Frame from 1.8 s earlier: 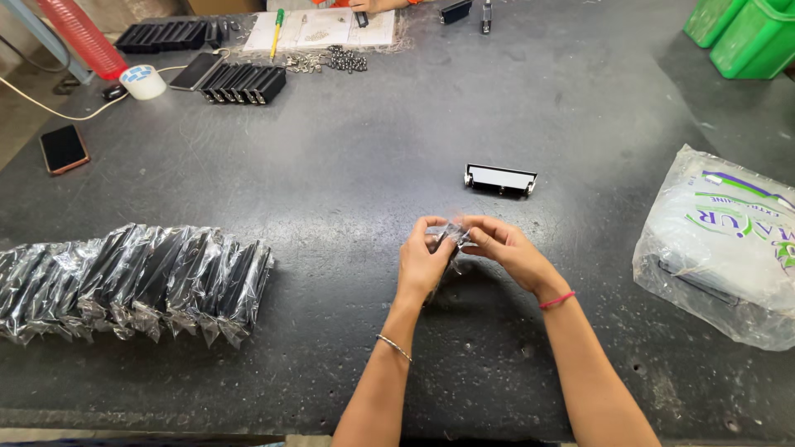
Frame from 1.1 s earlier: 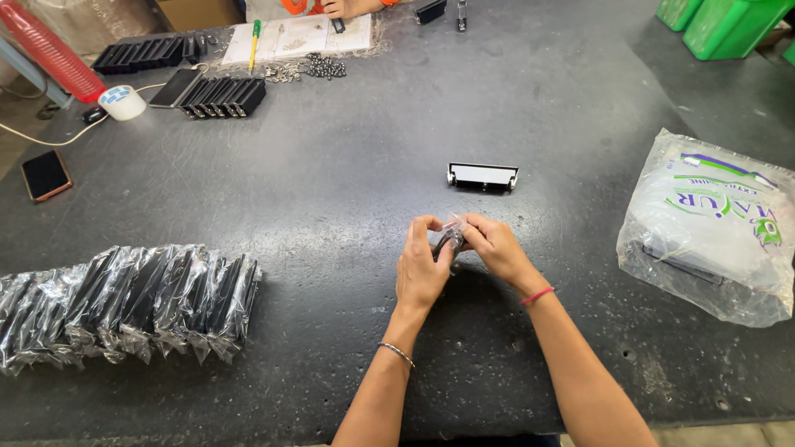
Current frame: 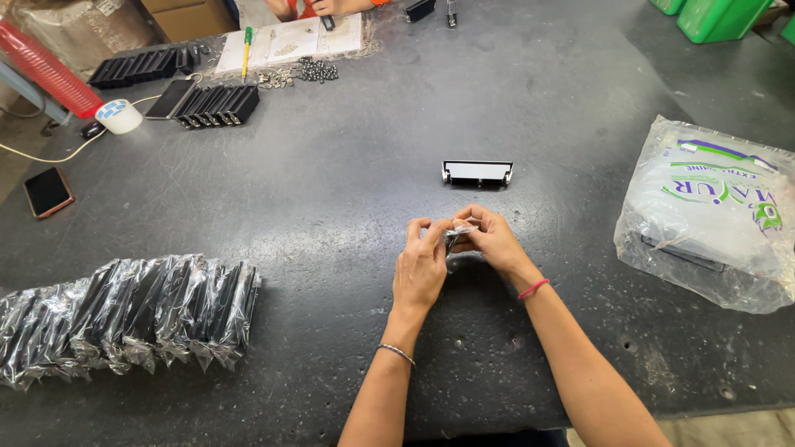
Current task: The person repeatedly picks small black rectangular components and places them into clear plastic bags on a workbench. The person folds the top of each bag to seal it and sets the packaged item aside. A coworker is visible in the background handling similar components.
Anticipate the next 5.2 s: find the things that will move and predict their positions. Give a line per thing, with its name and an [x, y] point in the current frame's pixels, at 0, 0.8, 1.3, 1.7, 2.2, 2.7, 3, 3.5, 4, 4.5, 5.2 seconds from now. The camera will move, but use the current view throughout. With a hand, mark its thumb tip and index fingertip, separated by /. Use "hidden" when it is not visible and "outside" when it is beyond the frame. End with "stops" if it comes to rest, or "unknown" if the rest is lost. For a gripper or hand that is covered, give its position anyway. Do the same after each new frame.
left hand: [441, 239]/[449, 221] [440, 242]/[447, 227] [443, 241]/[437, 221] [447, 243]/[452, 223] [447, 240]/[448, 220] [441, 242]/[440, 228] [444, 242]/[434, 226] [447, 241]/[450, 236] [448, 239]/[438, 227] [445, 242]/[448, 225] [445, 240]/[440, 220]

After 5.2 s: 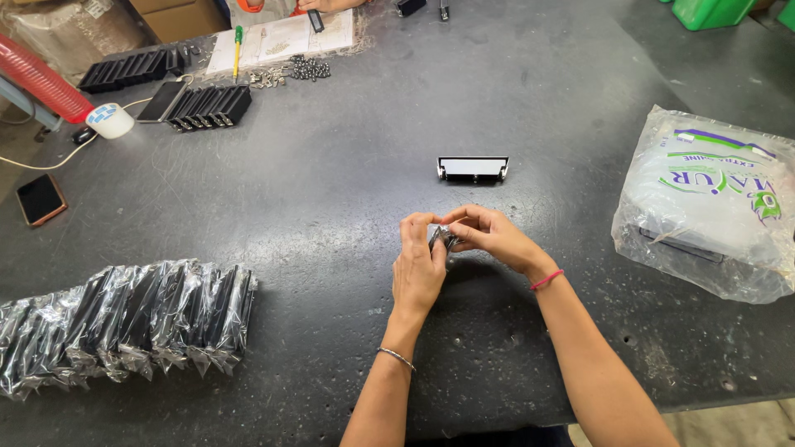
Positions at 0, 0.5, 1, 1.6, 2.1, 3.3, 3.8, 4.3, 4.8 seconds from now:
left hand: [440, 238]/[435, 218] [442, 238]/[432, 223] [442, 241]/[446, 224] [439, 243]/[443, 225] [439, 244]/[441, 222] [439, 243]/[443, 225] [437, 240]/[443, 221] [438, 241]/[424, 224] [449, 272]/[428, 235]
right hand: [453, 227]/[443, 223] [451, 224]/[441, 222] [453, 221]/[449, 227] [450, 233]/[445, 232] [449, 226]/[447, 228] [454, 233]/[443, 228] [455, 228]/[439, 225] [443, 240]/[441, 234] [444, 247]/[447, 240]

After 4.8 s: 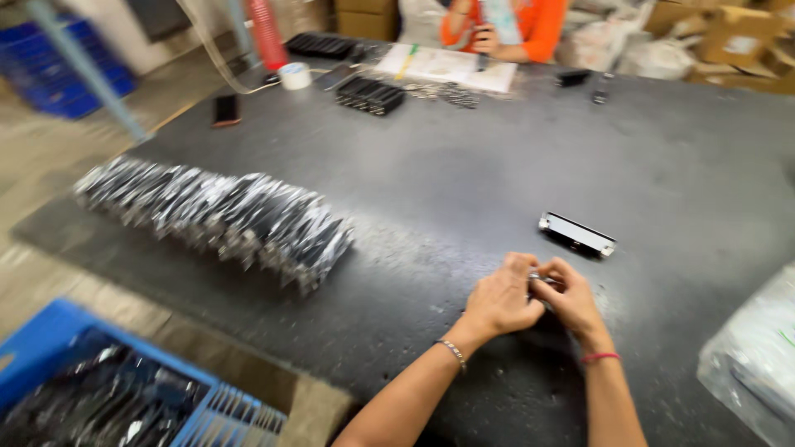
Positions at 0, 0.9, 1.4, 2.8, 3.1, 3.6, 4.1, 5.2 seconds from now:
black component wrapped in clear plastic: [534, 283] [377, 232] [329, 239] [333, 253] stops
black rectangular component: [576, 236] [576, 236] [576, 236] [578, 250] [552, 283] [538, 279] stops
left hand: [535, 299]/[531, 259] [391, 230]/[387, 220] [339, 214]/[337, 200] [508, 257]/[508, 249] [501, 261]/[500, 252] [510, 266]/[511, 261] [513, 268]/[514, 263] [519, 276]/[521, 271]
right hand: [532, 281]/[536, 277] [548, 278]/[542, 278] [549, 274]/[542, 275] [555, 259]/[583, 250] [538, 312]/[553, 296] [618, 355]/[625, 342] outside outside

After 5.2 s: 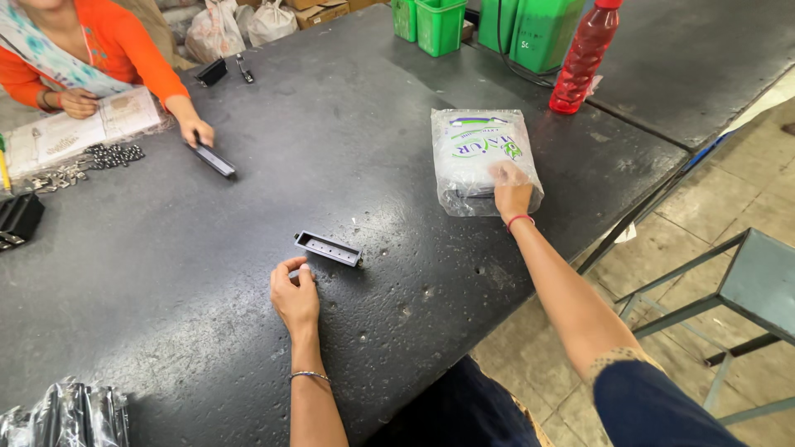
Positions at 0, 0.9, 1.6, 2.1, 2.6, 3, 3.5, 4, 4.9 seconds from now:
clear plastic bag: hidden [387, 290] [287, 287] [293, 282] [302, 273] [296, 291] [327, 306] [324, 297] [337, 302]
left hand: [304, 266]/[302, 261] [293, 250]/[309, 245] [177, 278]/[227, 257] [191, 276]/[233, 245] [302, 318]/[278, 234] [238, 256]/[244, 252] [300, 254]/[295, 249] [282, 249]/[283, 246] [295, 248]/[295, 239]
right hand: [492, 156]/[489, 156] [378, 241]/[372, 248] [291, 254]/[291, 254] [307, 243]/[311, 246] [315, 240]/[319, 242] [306, 257]/[320, 264] [305, 239]/[303, 229] [311, 243]/[307, 240] [308, 239]/[321, 254]

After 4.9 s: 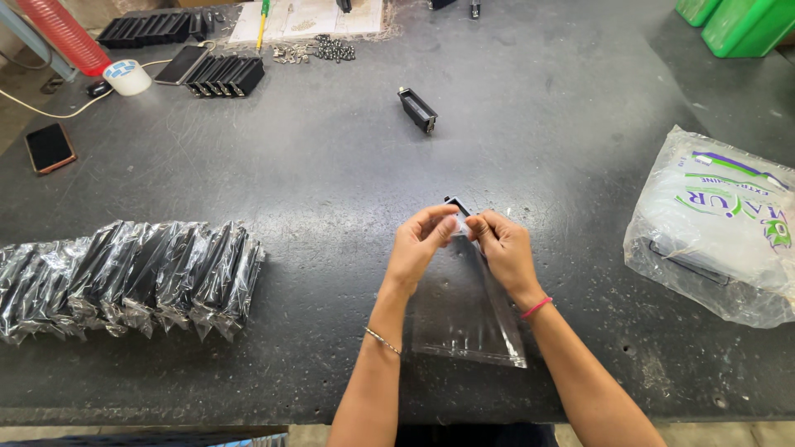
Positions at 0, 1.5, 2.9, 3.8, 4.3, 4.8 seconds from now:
clear plastic bag: [462, 296] [433, 308] [549, 225] [459, 236] [420, 218] [428, 211]
left hand: [452, 220]/[455, 211] [397, 211]/[395, 233] [527, 275]/[510, 298] [424, 216]/[420, 221] [417, 208]/[387, 184] [451, 243]/[452, 196]
right hand: [469, 218]/[471, 238] [475, 246]/[470, 257] [516, 198]/[538, 190] [435, 277]/[447, 206] [427, 280]/[436, 213] [460, 253]/[451, 208]

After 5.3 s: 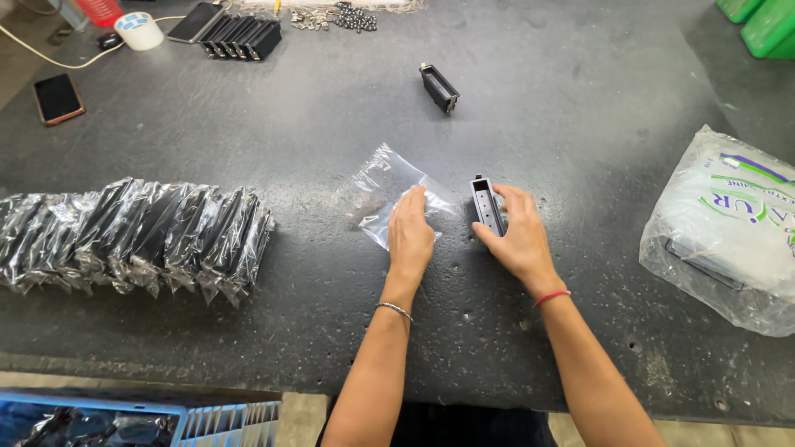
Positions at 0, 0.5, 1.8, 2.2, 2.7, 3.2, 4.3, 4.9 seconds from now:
black rectangular component: [488, 211] [495, 225] [444, 203] [441, 205] [429, 204] [425, 201] [440, 249] [453, 259]
clear plastic bag: [397, 196] [393, 203] [412, 195] [420, 199] [414, 195] [414, 196] [449, 242] [463, 260]
left hand: [415, 213]/[419, 186] [429, 208]/[427, 188] [459, 216]/[457, 202] [470, 220]/[471, 210] [466, 214]/[469, 201] [467, 213]/[468, 199] [443, 202]/[427, 177] [465, 234]/[444, 225]
right hand: [479, 226]/[498, 188] [512, 215]/[498, 213] [477, 218]/[471, 214] [478, 216]/[479, 211] [460, 244]/[451, 232] [444, 248]/[448, 218] [484, 256]/[475, 249] [512, 221]/[508, 217]

